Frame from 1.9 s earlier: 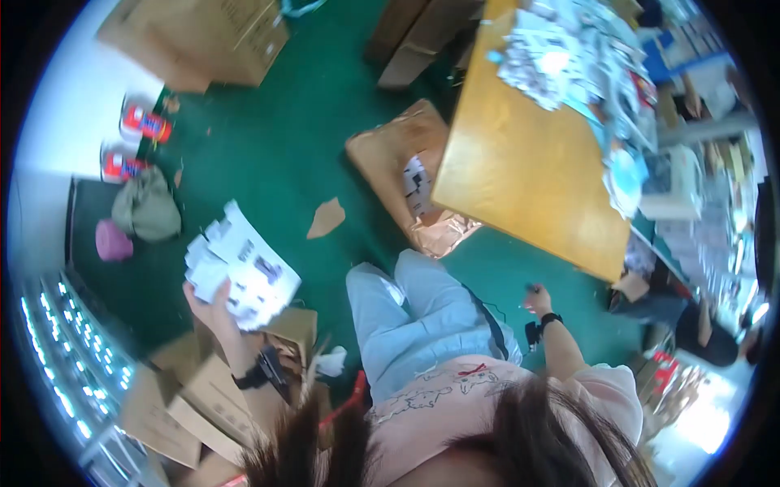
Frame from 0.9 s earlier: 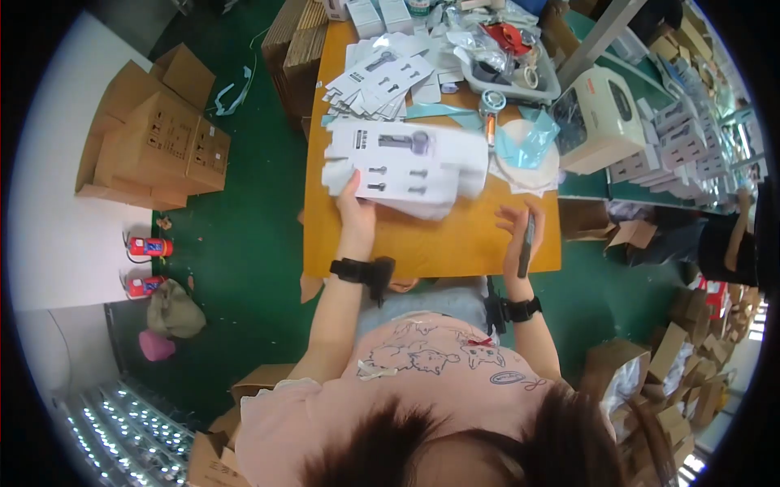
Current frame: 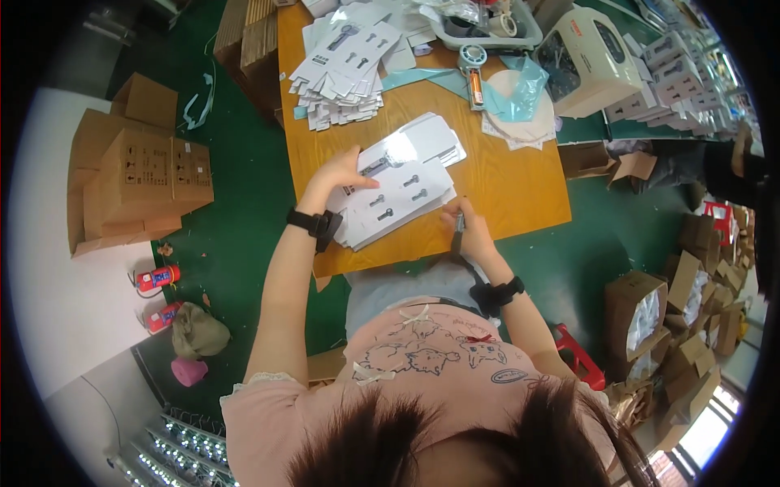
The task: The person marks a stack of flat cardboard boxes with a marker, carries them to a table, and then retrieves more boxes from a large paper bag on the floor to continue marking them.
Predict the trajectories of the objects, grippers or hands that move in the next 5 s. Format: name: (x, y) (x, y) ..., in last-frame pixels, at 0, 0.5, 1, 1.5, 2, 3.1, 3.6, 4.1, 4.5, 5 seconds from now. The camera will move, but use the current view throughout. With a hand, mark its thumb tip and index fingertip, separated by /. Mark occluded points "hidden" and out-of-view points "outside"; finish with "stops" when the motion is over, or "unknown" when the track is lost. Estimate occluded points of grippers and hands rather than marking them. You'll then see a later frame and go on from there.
black marker: (457, 236) (485, 173) (475, 174) (469, 170) (468, 211) (488, 173) (472, 176) (475, 219) (518, 216) (569, 224)
flat white fan box: hidden (408, 185) (402, 184) (402, 184) (393, 179) (486, 141) (486, 141) (486, 141) (486, 141) hidden
flat white fan box: hidden hidden hidden hidden hidden (404, 186) (404, 186) (402, 187) (403, 186) (489, 133)
left hand: (374, 183)/(361, 153) (396, 196)/(371, 188) (386, 214)/(372, 212) (389, 216)/(373, 214) (381, 204)/(367, 206) (391, 216)/(373, 205) (392, 215)/(375, 208) (392, 215)/(374, 209) (394, 208)/(375, 200) (434, 185)/(405, 157)
right hand: (449, 213)/(455, 206) (465, 158)/(467, 152) (432, 166)/(432, 167) (431, 162)/(433, 168) (428, 206)/(431, 208) (451, 166)/(451, 171) (435, 168)/(436, 174) (436, 218)/(439, 220) (479, 203)/(477, 208) (548, 195)/(544, 199)

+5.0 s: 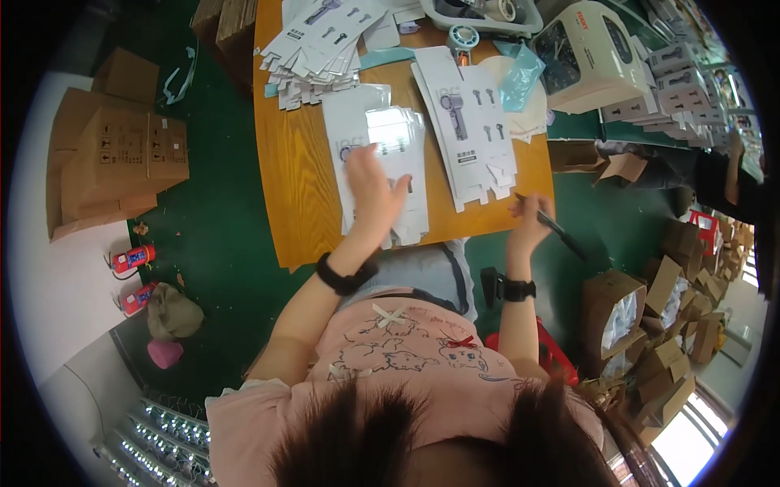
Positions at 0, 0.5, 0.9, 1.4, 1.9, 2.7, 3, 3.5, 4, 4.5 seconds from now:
black marker: (552, 226) (453, 155) (451, 156) (445, 205) (555, 221) (449, 157) (451, 160) (464, 181) (443, 201) (582, 235)
flat white fan box: (380, 164) (380, 164) (380, 164) (380, 164) (406, 148) (480, 106) (480, 106) (480, 106) (480, 106) hidden
flat white fan box: hidden hidden hidden hidden hidden (365, 173) (365, 173) (365, 173) (365, 173) (471, 122)
left hand: (406, 176)/(376, 144) (353, 199)/(341, 196) (355, 199)/(343, 197) (354, 198)/(341, 196) (377, 180)/(367, 171) (357, 202)/(342, 197) (358, 203)/(341, 200) (357, 195)/(341, 193) (356, 189)/(341, 188) (438, 158)/(409, 135)
right hand: (532, 193)/(527, 197) (412, 147)/(414, 153) (412, 148)/(413, 153) (407, 203)/(411, 203) (525, 188)/(520, 193) (408, 153)/(411, 159) (410, 154)/(412, 160) (415, 174)/(417, 180) (404, 197)/(409, 199) (559, 197)/(555, 200)

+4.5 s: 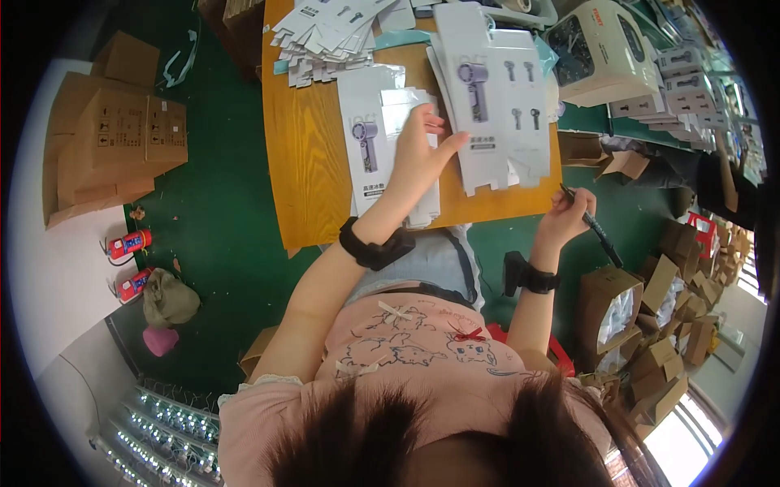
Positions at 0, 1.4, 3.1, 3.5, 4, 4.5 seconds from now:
black marker: (592, 225) (461, 181) (477, 162) (455, 194) (578, 210) (467, 146)
flat white fan box: (497, 103) (489, 78) (489, 78) (489, 78) hidden hidden
flat white fan box: (383, 146) (379, 141) (521, 125) stops
flat white fan box: hidden hidden (389, 155) (389, 154) (478, 81) (477, 75)
left hand: (456, 139)/(427, 115) (370, 164)/(351, 160) (376, 184)/(356, 178) (376, 183)/(356, 177) (427, 126)/(398, 111) (375, 181)/(355, 175)
right hand: (571, 186)/(568, 189) (419, 174)/(422, 176) (430, 153)/(430, 158) (420, 189)/(422, 191) (556, 170)/(552, 175) (428, 135)/(426, 140)

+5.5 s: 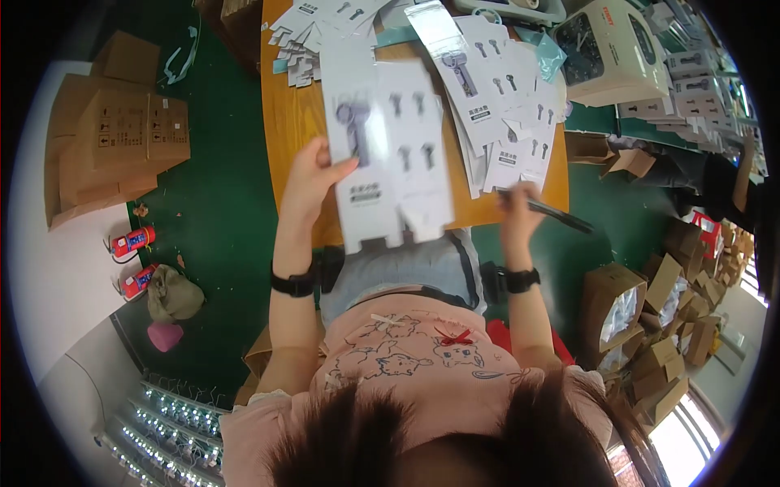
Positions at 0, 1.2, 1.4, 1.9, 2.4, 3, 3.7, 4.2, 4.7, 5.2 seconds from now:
black marker: (551, 212) (465, 149) (473, 180) (493, 193) (530, 190) (469, 150) (476, 189) (533, 181) (527, 183) (481, 180)
flat white fan box: (385, 140) (527, 116) (527, 116) (527, 116) (527, 116) (527, 116) (527, 116) hidden hidden hidden
flat white fan box: hidden (390, 152) (390, 152) (392, 153) (485, 107) (485, 107) (485, 107) hidden hidden hidden
flat white fan box: hidden hidden hidden hidden (394, 150) (394, 150) (391, 148) (477, 90) (510, 96) (513, 90)
left hand: (360, 164)/(349, 150) (376, 176)/(353, 166) (376, 176)/(353, 166) (373, 168)/(356, 160) (382, 158)/(355, 136) unknown
right hand: (516, 185)/(512, 193) (426, 137)/(427, 143) (426, 171)/(427, 176) (446, 186)/(447, 192) (488, 164)/(487, 171) (431, 136)/(431, 140) (430, 181)/(432, 180) (538, 158)/(543, 151) (534, 159)/(541, 152) (459, 153)/(459, 141)

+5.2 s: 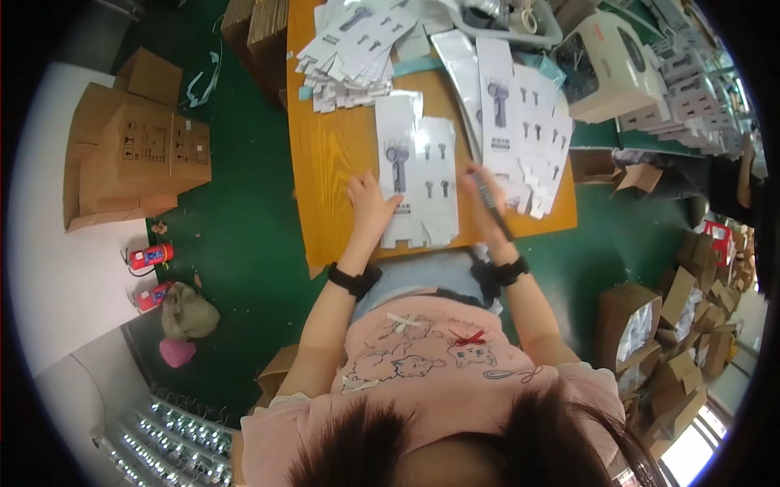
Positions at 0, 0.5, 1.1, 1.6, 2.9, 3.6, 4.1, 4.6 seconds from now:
black marker: (490, 202) (474, 197) (473, 194) (472, 195) (470, 195) (476, 206) (481, 204) (488, 188)
left hand: (396, 200)/(370, 176) (396, 197)/(380, 174) (396, 198)/(383, 179) (395, 197)/(379, 180) (397, 196)/(381, 180) stops
right hand: (469, 178)/(469, 167) (452, 178)/(451, 167) (450, 177)/(449, 167) (451, 178)/(450, 169) (449, 178)/(450, 168) (454, 181)/(454, 172) (455, 181)/(454, 172) (448, 175)/(450, 170)

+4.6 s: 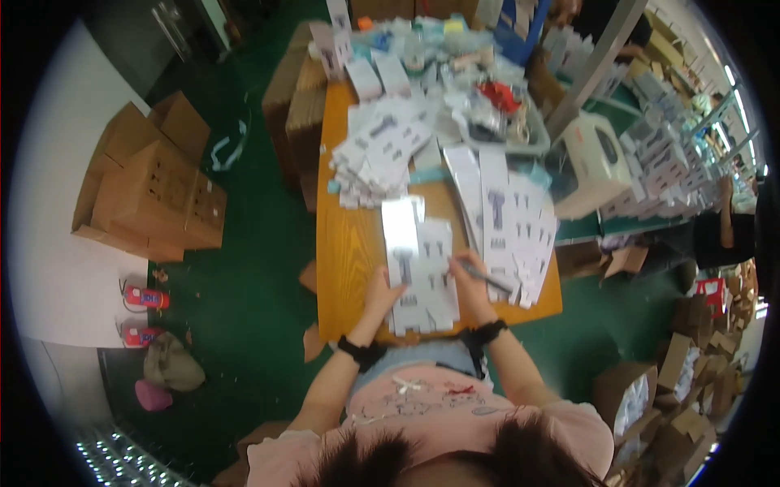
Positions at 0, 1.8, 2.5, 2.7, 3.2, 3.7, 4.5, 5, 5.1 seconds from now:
black marker: (484, 276) (468, 305) (563, 316) (523, 306) (467, 276) (468, 275) (485, 302) (564, 317) (539, 310)
flat white fan box: (419, 267) (414, 271) (493, 229) (480, 233) stops
flat white fan box: hidden hidden (419, 263) (419, 263) (408, 277) (408, 277) (410, 275) (504, 222) (504, 222)
left hand: (405, 284)/(393, 273) (398, 293)/(386, 281) (470, 260)/(453, 238) (409, 285)/(392, 263) (398, 302)/(378, 286) (398, 301)/(377, 285) (396, 300)/(379, 285) (449, 260)/(430, 236) (415, 282)/(394, 261)
right hand: (450, 266)/(452, 261) (436, 301)/(438, 302) (545, 291)/(541, 295) (488, 288)/(486, 294) (435, 264)/(436, 268) (438, 265)/(437, 268) (449, 298)/(450, 302) (547, 290)/(543, 293) (511, 288)/(508, 294)

